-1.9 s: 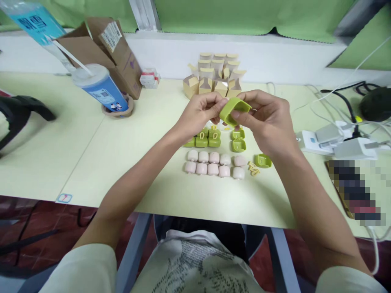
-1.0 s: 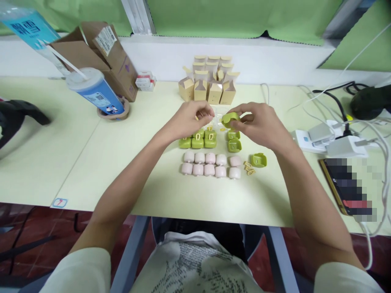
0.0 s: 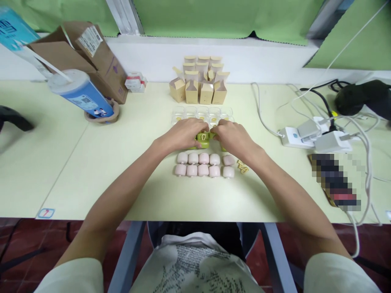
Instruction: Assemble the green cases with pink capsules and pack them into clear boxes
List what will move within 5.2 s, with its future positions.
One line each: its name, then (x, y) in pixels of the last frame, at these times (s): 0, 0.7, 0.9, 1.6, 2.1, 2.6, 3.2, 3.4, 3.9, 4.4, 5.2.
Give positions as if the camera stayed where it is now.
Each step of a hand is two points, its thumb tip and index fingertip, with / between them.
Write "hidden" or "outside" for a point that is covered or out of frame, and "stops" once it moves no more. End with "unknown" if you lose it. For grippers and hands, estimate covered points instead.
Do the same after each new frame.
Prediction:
green case shell: hidden hidden hidden (252, 160) (224, 126) (201, 120) (189, 115) (191, 117) (207, 116) (212, 119) (201, 126)
small yellow loop: hidden hidden hidden hidden hidden (241, 161) (238, 132) (237, 120) hidden hidden hidden
left hand: (199, 145)/(204, 135) (199, 144)/(204, 136) (199, 144)/(204, 135) (211, 137)/(213, 131) (226, 125)/(225, 109) (211, 124)/(209, 100) (207, 123)/(207, 103) (208, 128)/(209, 107) (208, 129)/(216, 113) (217, 131)/(219, 112) (214, 136)/(220, 113)
right hand: (217, 134)/(213, 135) (221, 132)/(214, 132) (220, 132)/(214, 132) (256, 151)/(251, 149) (224, 120)/(235, 121) (246, 161)/(247, 159) (247, 153)/(246, 153) (241, 125)/(238, 126) (218, 120)/(211, 128) (221, 119)/(210, 125) (207, 119)/(213, 104)

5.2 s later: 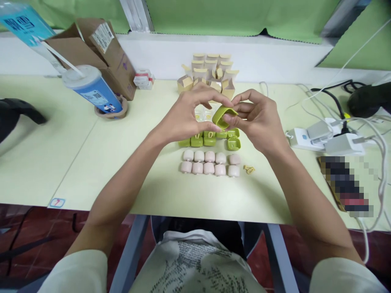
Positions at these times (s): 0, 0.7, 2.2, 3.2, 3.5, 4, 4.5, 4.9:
green case shell: (224, 117) (230, 115) (232, 117) (230, 119) (247, 114) (236, 123) (231, 120) (230, 123)
small yellow loop: hidden (218, 111) (223, 111) hidden hidden (230, 114) hidden hidden
left hand: (224, 133)/(230, 110) (235, 105)/(220, 120) (235, 94)/(217, 112) (238, 94)/(217, 116) (244, 108)/(227, 108) (242, 100)/(221, 112) (220, 105)/(211, 106) (212, 117)/(212, 119)
right hand: (217, 115)/(223, 101) (218, 111)/(223, 106) (218, 110)/(227, 112) (219, 118)/(225, 109) (226, 114)/(231, 105) (225, 130)/(226, 114) (226, 123)/(230, 117) (232, 123)/(226, 123)

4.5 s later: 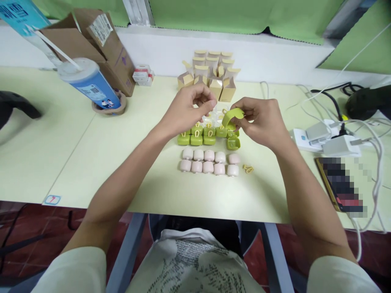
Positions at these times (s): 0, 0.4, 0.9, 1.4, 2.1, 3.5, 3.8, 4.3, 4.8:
green case shell: (233, 118) (231, 121) (222, 136) (219, 140) stops
green case shell: (233, 143) (233, 143) hidden hidden hidden (248, 138) (208, 140) (186, 134) (186, 138)
small yellow loop: hidden hidden hidden hidden hidden hidden hidden (247, 168) (232, 141)
left hand: (222, 103)/(213, 104) (213, 115)/(213, 117) (202, 138)/(199, 143) (201, 138)/(198, 145) (180, 144)/(173, 124) (176, 135)/(176, 131) (215, 152)/(224, 130) (191, 138)/(198, 121) (197, 143)/(195, 124)
right hand: (227, 122)/(232, 115) (233, 122)/(227, 121) (229, 144)/(230, 143) (225, 144)/(223, 140) (229, 143)/(225, 133) (262, 131)/(253, 132) (226, 131)/(215, 121) (250, 171)/(248, 170) (232, 146)/(238, 143)

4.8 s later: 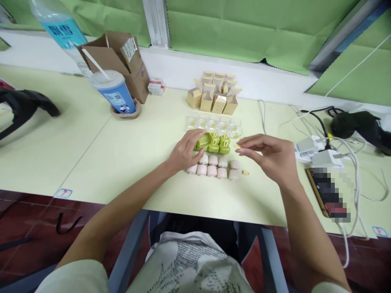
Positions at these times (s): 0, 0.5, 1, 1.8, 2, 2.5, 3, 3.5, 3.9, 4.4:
green case shell: (202, 142) (200, 141) (204, 145) (204, 145) (204, 145) (204, 141) (208, 141) stops
small yellow loop: (236, 147) (205, 143) hidden hidden hidden (206, 141) hidden hidden hidden hidden
left hand: (204, 148)/(207, 132) (205, 148)/(203, 132) (208, 149)/(208, 138) (208, 149)/(210, 139) (208, 150)/(209, 140) (207, 147)/(203, 134) (209, 151)/(205, 138) (210, 153)/(206, 139) (209, 152)/(209, 141) (209, 151)/(210, 143)
right hand: (237, 151)/(241, 149) (209, 141)/(206, 148) (213, 139)/(206, 148) (214, 142)/(205, 149) (212, 143)/(203, 149) (210, 137)/(206, 136) (206, 143)/(203, 133) (204, 142)/(204, 134) (204, 142)/(206, 135) (207, 143)/(206, 137)

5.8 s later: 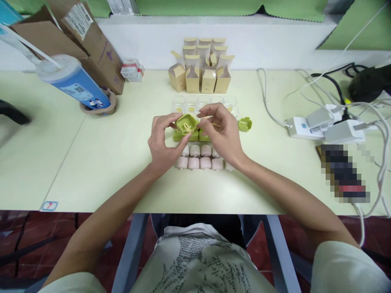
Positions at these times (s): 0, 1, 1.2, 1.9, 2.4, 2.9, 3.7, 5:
green case shell: (186, 125) (187, 127) (185, 127) (189, 135) (190, 136) (189, 131) (181, 126) (234, 127)
left hand: (191, 136)/(180, 118) (192, 137)/(185, 119) (191, 138)/(186, 118) (190, 139)/(194, 125) (193, 140)/(196, 129) (193, 141)/(187, 125) (189, 136)/(180, 109) (166, 117)/(162, 118)
right hand: (197, 118)/(196, 116) (190, 127)/(195, 131) (194, 127)/(189, 133) (198, 129)/(194, 141) (197, 133)/(190, 141) (186, 133)/(187, 128) (185, 131)/(189, 125) (236, 122)/(238, 125)

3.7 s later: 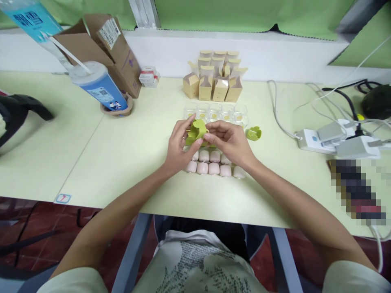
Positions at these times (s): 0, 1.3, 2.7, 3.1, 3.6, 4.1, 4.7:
green case shell: (197, 131) (245, 135) (240, 133) stops
green case shell: (254, 133) hidden (258, 133) (268, 132) (246, 88) (224, 101) (231, 111)
small yellow loop: hidden (253, 168) (253, 168) (253, 168) (253, 168) (246, 150) (233, 115)
left hand: (202, 141)/(196, 115) (179, 121)/(175, 122) (187, 125)/(182, 124) (184, 124)/(180, 122) (253, 107)/(246, 86) (226, 115)/(232, 94) (237, 117)/(236, 108)
right hand: (202, 136)/(203, 130) (247, 130)/(248, 134) (255, 130)/(255, 123) (264, 137)/(266, 130) (247, 147)/(258, 143) (250, 152)/(254, 154) (237, 118)/(235, 129)

